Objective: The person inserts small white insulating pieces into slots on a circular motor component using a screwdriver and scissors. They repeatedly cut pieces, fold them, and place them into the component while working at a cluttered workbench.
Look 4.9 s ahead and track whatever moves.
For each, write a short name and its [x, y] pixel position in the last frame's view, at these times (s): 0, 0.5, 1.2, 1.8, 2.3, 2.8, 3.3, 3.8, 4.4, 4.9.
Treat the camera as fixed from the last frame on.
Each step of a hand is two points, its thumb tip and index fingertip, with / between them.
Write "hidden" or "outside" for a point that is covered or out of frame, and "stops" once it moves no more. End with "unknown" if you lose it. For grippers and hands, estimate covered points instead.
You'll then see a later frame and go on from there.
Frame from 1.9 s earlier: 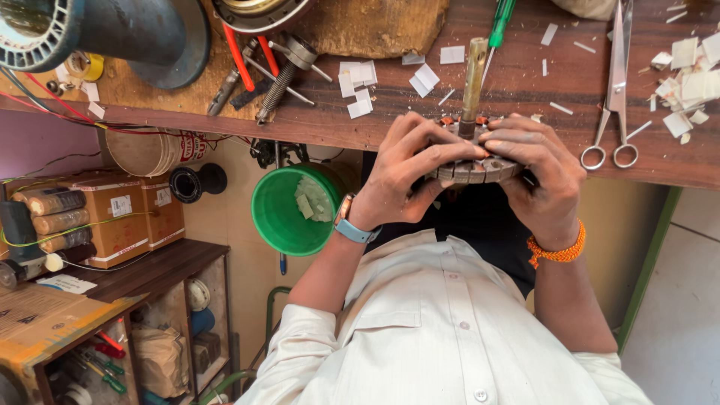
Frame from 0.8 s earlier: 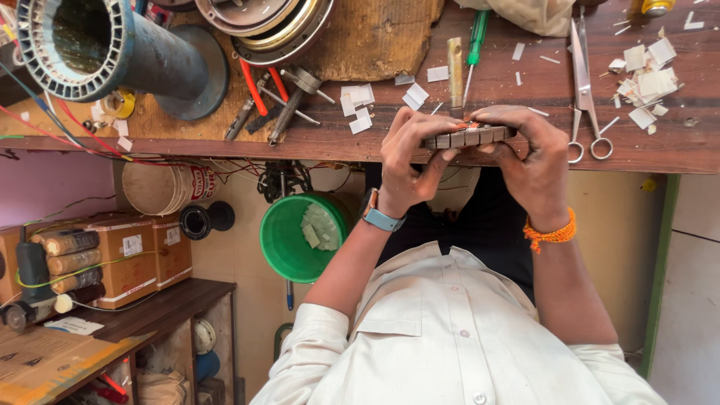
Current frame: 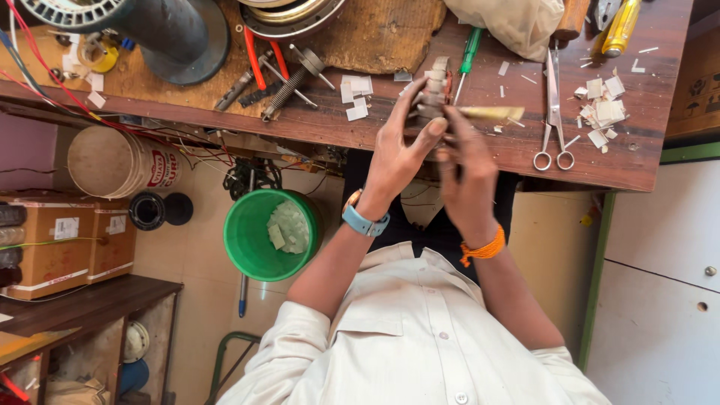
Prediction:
circular motor stator with shaft: [438, 92] [434, 111] [447, 113] [449, 102] [441, 101] [444, 101] [445, 98] [448, 97] [446, 95] [453, 87]
green-handled screwdriver: [467, 58] [467, 58] [569, 73] [580, 133] [528, 94] [518, 78] [514, 123] [549, 102] [545, 104] [506, 139]
left hand: [441, 123]/[422, 79] [434, 129]/[431, 93] [455, 135]/[468, 98] [450, 113]/[460, 49] [446, 117]/[455, 79] [451, 116]/[456, 81] [447, 112]/[450, 80] [444, 116]/[449, 80] [443, 117]/[445, 83] [448, 107]/[451, 72]
right hand: [440, 143]/[451, 109] [499, 10]/[511, 22] [564, 57]/[571, 42] [574, 139]/[580, 120] [490, 88]/[536, 87] [481, 78]/[524, 52] [487, 120]/[492, 107] [526, 105]/[550, 92] [512, 107]/[537, 92] [475, 123]/[498, 120]

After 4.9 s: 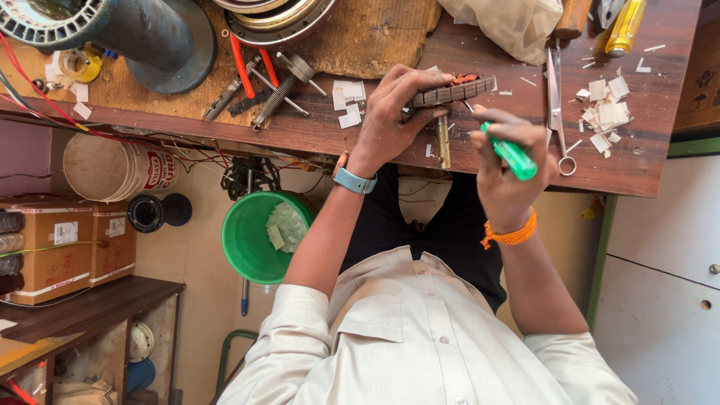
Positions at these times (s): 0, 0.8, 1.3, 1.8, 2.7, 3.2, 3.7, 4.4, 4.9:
circular motor stator with shaft: [449, 92] [438, 92] [444, 95] [448, 100] [433, 87] stops
green-handled screwdriver: [504, 149] [471, 43] stops
steel scissors: [555, 113] [555, 113] [555, 113] [555, 113] [555, 113] [555, 113] [555, 113] [555, 113] [585, 176]
small white insulating piece: hidden hidden hidden hidden hidden [518, 223] [496, 211] [482, 203] [472, 198]
left hand: [445, 113]/[447, 78] [426, 112]/[438, 75] [428, 113]/[430, 81] [435, 114]/[438, 89] [423, 174]/[419, 168] [508, 217]/[512, 210] [492, 214]/[498, 203] [479, 235]/[482, 234] [472, 201]/[484, 186]
right hand: [471, 132]/[496, 129] [478, 108]/[482, 75] [454, 114]/[447, 67] [456, 118]/[446, 70] [604, 71]/[617, 62] [523, 197]/[522, 167] [497, 216]/[500, 208] [533, 158]/[559, 152] [553, 174]/[579, 156]

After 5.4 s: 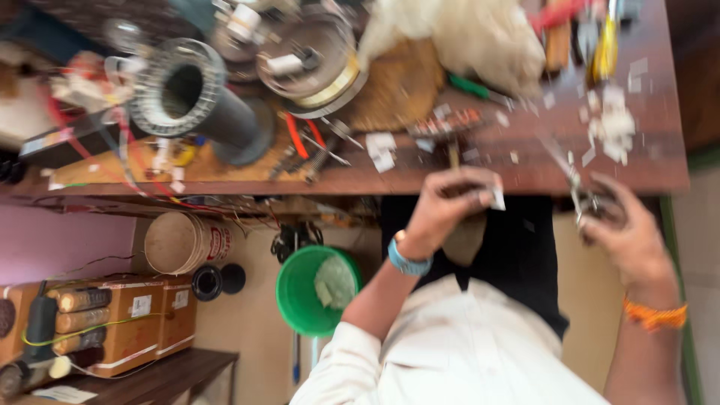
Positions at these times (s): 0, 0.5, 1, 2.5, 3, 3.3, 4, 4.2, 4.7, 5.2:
steel scissors: [574, 182] [562, 202] [548, 225] [568, 208] [552, 209] [572, 195] [508, 233] [508, 230] [527, 222] [519, 231]
small white insulating piece: [497, 199] [526, 164] [541, 172] [510, 237] [514, 219] [506, 200] [488, 190] [488, 189] [480, 176] [490, 180]
left hand: [489, 197]/[491, 191] [518, 158]/[522, 152] [538, 165]/[538, 164] [504, 237]/[504, 228] [508, 224]/[511, 212] [498, 199]/[503, 188] [483, 185]/[482, 179] [485, 183]/[483, 180] [474, 171]/[474, 166] [481, 185]/[483, 174]
right hand: [582, 223]/[595, 178] [702, 268]/outside [535, 284]/[514, 246] [514, 241]/[517, 225] [512, 216]/[525, 205] [517, 225]/[522, 209] [510, 294]/[495, 260] [510, 289]/[497, 261] [513, 272]/[507, 259] [510, 295]/[497, 254]

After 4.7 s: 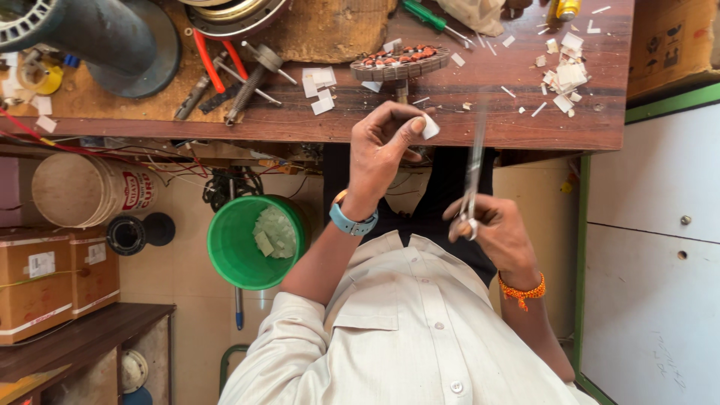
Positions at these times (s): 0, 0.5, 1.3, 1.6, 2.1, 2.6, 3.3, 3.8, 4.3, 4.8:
steel scissors: [472, 180] [464, 189] [452, 205] [451, 203] [447, 193] [501, 167] [486, 98] stops
small white insulating piece: [429, 127] [439, 133] [435, 154] [436, 152] [436, 152] [423, 127] [405, 167] [403, 173] [414, 177] [407, 175]
left hand: [422, 121]/[424, 115] [429, 138]/[432, 125] [429, 148]/[431, 148] [434, 145]/[435, 147] [436, 144]/[435, 146] [417, 126]/[419, 113] [399, 167]/[394, 166] [396, 176]/[392, 173] [409, 177]/[411, 176] [403, 183]/[399, 180]
right hand: [454, 229]/[448, 215] [449, 252]/[440, 210] [447, 261]/[448, 239] [445, 257]/[444, 235] [439, 248]/[438, 230] [489, 215]/[486, 191] [434, 161]/[426, 136] [408, 176]/[408, 159] [418, 185]/[421, 177] [415, 175]/[413, 166]

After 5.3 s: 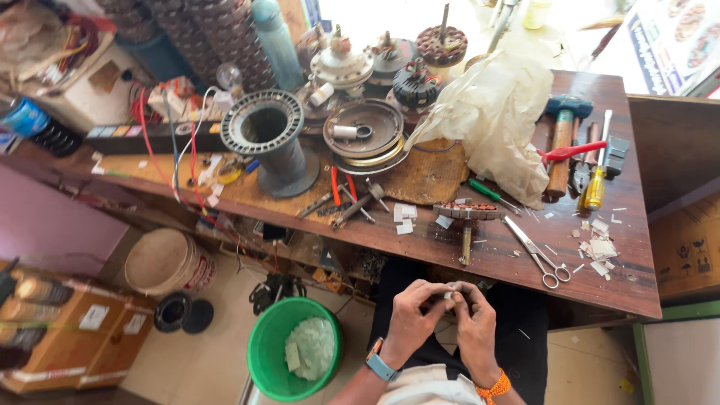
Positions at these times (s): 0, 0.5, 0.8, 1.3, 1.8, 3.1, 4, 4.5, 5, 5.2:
small white insulating piece: [449, 295] [447, 291] [445, 289] [448, 292] [505, 303] [472, 277] [481, 297] [476, 296] [502, 317] [523, 318]
left hand: [449, 302]/[447, 290] [435, 282]/[440, 280] [440, 284]/[454, 276] [448, 288]/[447, 290] [502, 302]/[501, 305] [470, 275]/[468, 271] [481, 304]/[487, 286] [475, 299]/[474, 289] [486, 310]/[491, 288] [465, 266]/[479, 225]
right hand: [454, 290]/[448, 285] [459, 296]/[457, 294] [462, 292]/[459, 286] [452, 296]/[454, 291] [507, 308]/[517, 305] [475, 279]/[475, 275] [489, 296]/[487, 294] [481, 296]/[481, 293] [506, 315]/[503, 316] [525, 318]/[522, 317]

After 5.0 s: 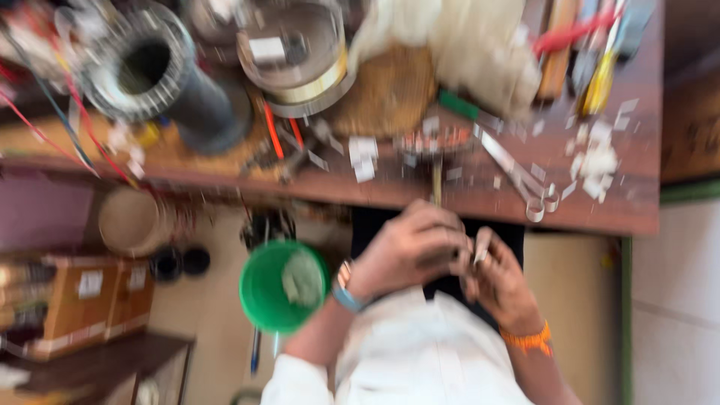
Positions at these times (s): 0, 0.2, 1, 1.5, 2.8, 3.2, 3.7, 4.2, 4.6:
circular motor stator with shaft: [436, 142] [436, 142] [459, 152] [449, 163] [461, 148] [466, 153] [462, 161] [473, 163] [477, 162]
small white insulating piece: [479, 258] [502, 254] [526, 219] [464, 184] [480, 150] [482, 161] [474, 170] [476, 173] [481, 171]
left hand: [456, 267]/[461, 245] [434, 214]/[445, 170] [447, 163]/[448, 136] [439, 178]/[434, 147] [461, 153]/[453, 136] [469, 162]/[463, 135] [464, 173]/[477, 141] [470, 179]/[476, 154] [472, 181]/[480, 152]
right hand: [484, 256]/[482, 254] [505, 255]/[502, 253] [529, 219]/[531, 212] [474, 183]/[475, 183] [483, 146]/[491, 147] [488, 158]/[489, 155] [480, 169]/[486, 167] [482, 175]/[488, 172] [491, 181]/[489, 175]

